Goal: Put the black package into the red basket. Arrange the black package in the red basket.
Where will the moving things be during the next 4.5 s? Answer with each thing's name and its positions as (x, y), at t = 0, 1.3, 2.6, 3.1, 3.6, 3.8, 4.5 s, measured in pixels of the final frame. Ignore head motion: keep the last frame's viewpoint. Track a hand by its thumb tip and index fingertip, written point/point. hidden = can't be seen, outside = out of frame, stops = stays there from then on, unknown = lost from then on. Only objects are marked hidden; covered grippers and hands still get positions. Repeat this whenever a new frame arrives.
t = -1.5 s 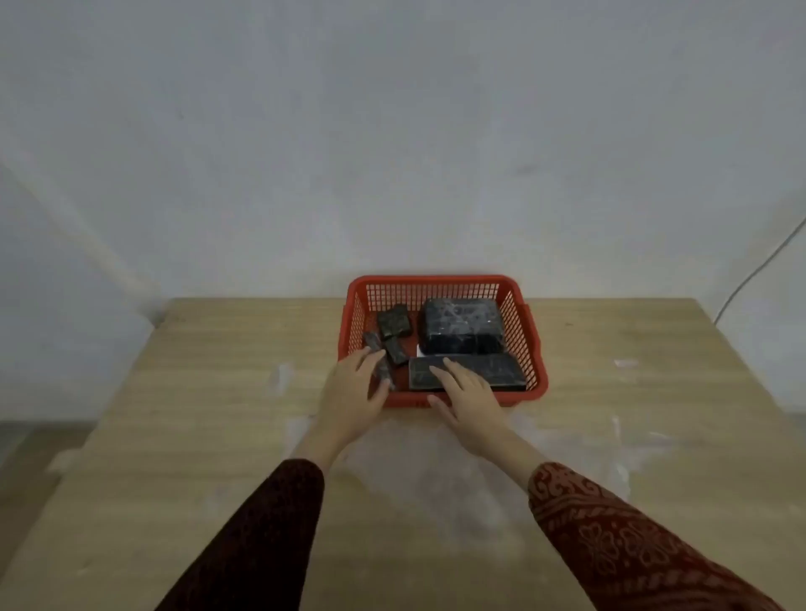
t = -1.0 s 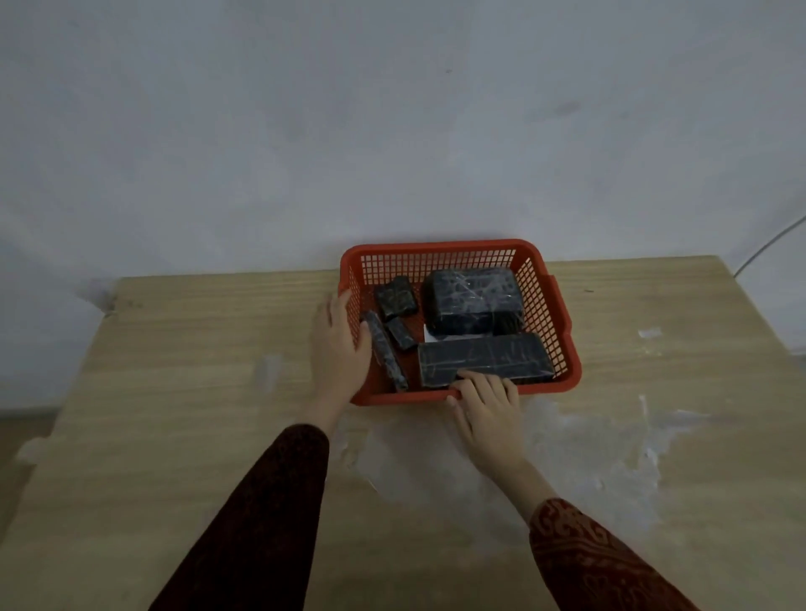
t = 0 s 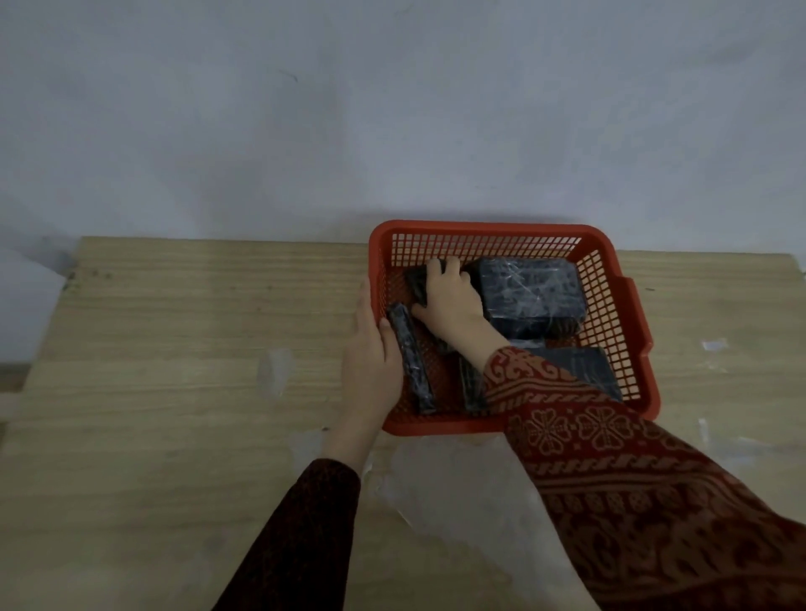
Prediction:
long flat black package: (554, 373) (554, 373) (754, 578) outside stops
left hand: (381, 316)/(359, 276) (388, 318)/(368, 281) (458, 450)/(448, 439) (453, 430)/(463, 427) (399, 364)/(378, 322) (394, 365)/(376, 321) (392, 364)/(378, 320)
right hand: (414, 299)/(434, 268) (437, 340)/(432, 302) (667, 498)/(724, 489) (613, 463)/(626, 437) (429, 348)/(439, 328) (432, 346)/(438, 320) (439, 314)/(435, 306)

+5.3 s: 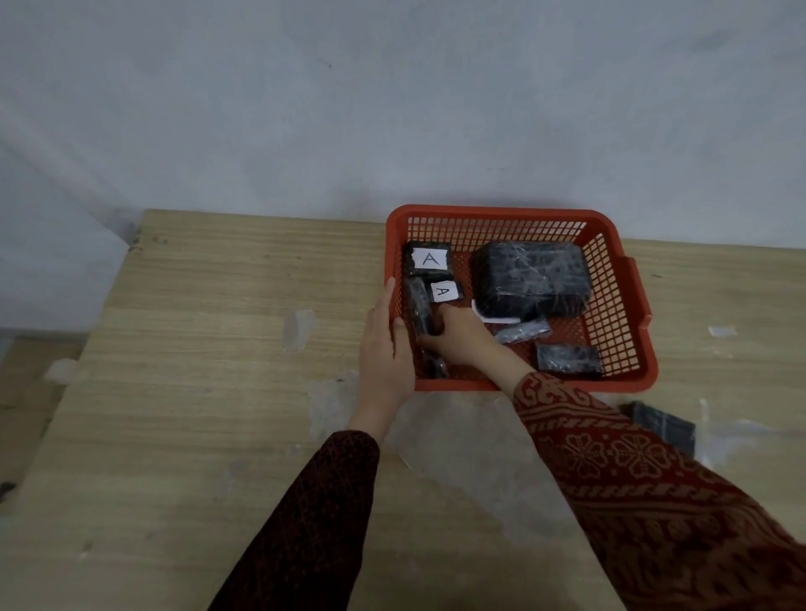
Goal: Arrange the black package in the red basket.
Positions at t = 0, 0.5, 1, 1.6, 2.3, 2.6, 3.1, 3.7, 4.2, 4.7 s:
tiny black package: (445, 291) (445, 291) (445, 291) (445, 291) (445, 291) (445, 291) (445, 291) (421, 294) stops
long thin black package: (426, 326) (452, 342) (462, 368) stops
small rectangular black package: (568, 359) (568, 359) (565, 359) (561, 359) (566, 343) (459, 326) (432, 316) stops
short slim black package: (523, 331) (523, 331) (523, 331) (523, 331) (523, 331) (523, 331) (523, 331) (523, 331) (512, 333) (491, 330)
right hand: (416, 338)/(433, 327) (452, 355)/(459, 350) (473, 361)/(467, 348) (568, 371)/(558, 342) (540, 333)/(546, 333) (456, 334)/(454, 310) (435, 325)/(438, 300) (434, 329)/(423, 298) (507, 345)/(501, 321) (494, 345)/(481, 326)

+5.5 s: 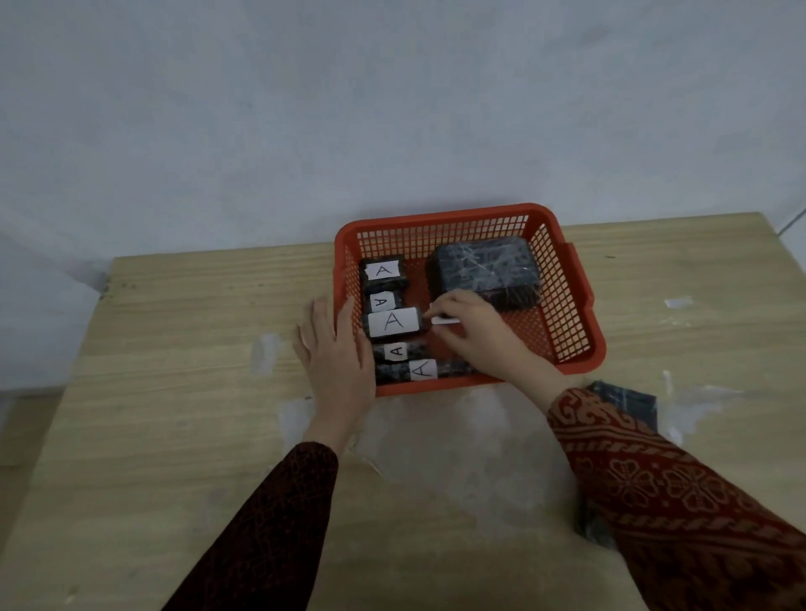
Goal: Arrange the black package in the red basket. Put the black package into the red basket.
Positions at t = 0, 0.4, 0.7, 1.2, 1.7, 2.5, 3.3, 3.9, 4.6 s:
long flat black package: (618, 435) (618, 435) (618, 435) (618, 435) (618, 435) (618, 435) (657, 481) (581, 317) (488, 312)
left hand: (358, 331)/(350, 300) (446, 318)/(428, 275) (457, 322)/(424, 265) (462, 264)/(439, 248) (450, 271)/(430, 245) (510, 292)/(505, 284) (651, 495)/(620, 433) (594, 351)/(574, 312) (432, 275)/(441, 284)
right hand: (444, 323)/(435, 308) (508, 298)/(530, 261) (511, 319)/(528, 259) (534, 239)/(537, 214) (501, 294)/(512, 247) (604, 378)/(594, 355) (668, 487)/(681, 456) (614, 309)/(604, 283) (518, 316)/(523, 273)

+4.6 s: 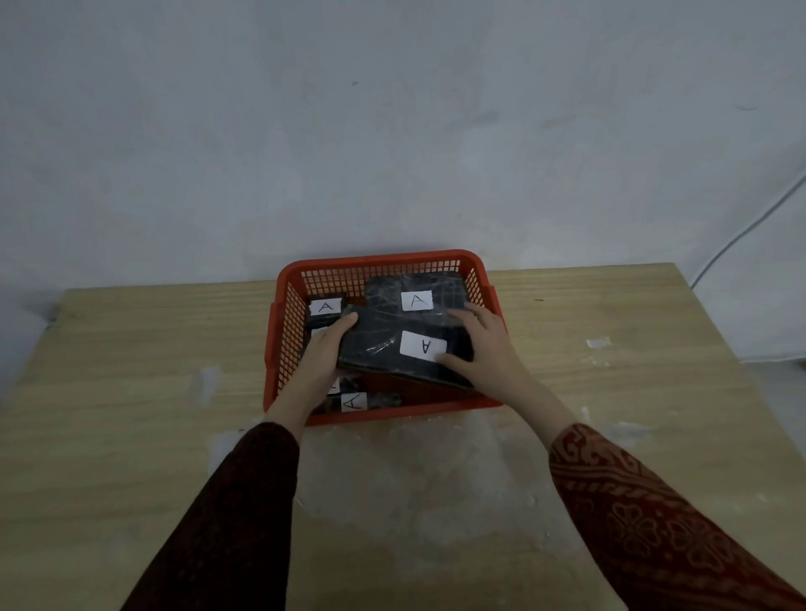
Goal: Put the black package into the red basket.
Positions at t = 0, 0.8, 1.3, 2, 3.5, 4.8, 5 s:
long flat black package: (408, 349) (430, 335) (428, 355) (421, 364) stops
left hand: (359, 313)/(369, 322) (397, 340)/(404, 325) (402, 348)/(408, 344) (400, 394)/(391, 335) (322, 405)/(332, 390) (339, 384)/(345, 380) (335, 381)/(343, 367)
right hand: (436, 353)/(445, 313) (449, 342)/(488, 311) (466, 377)/(466, 333) (450, 391)/(448, 347) (408, 381)/(398, 357) (433, 385)/(433, 375) (435, 386)/(435, 374)

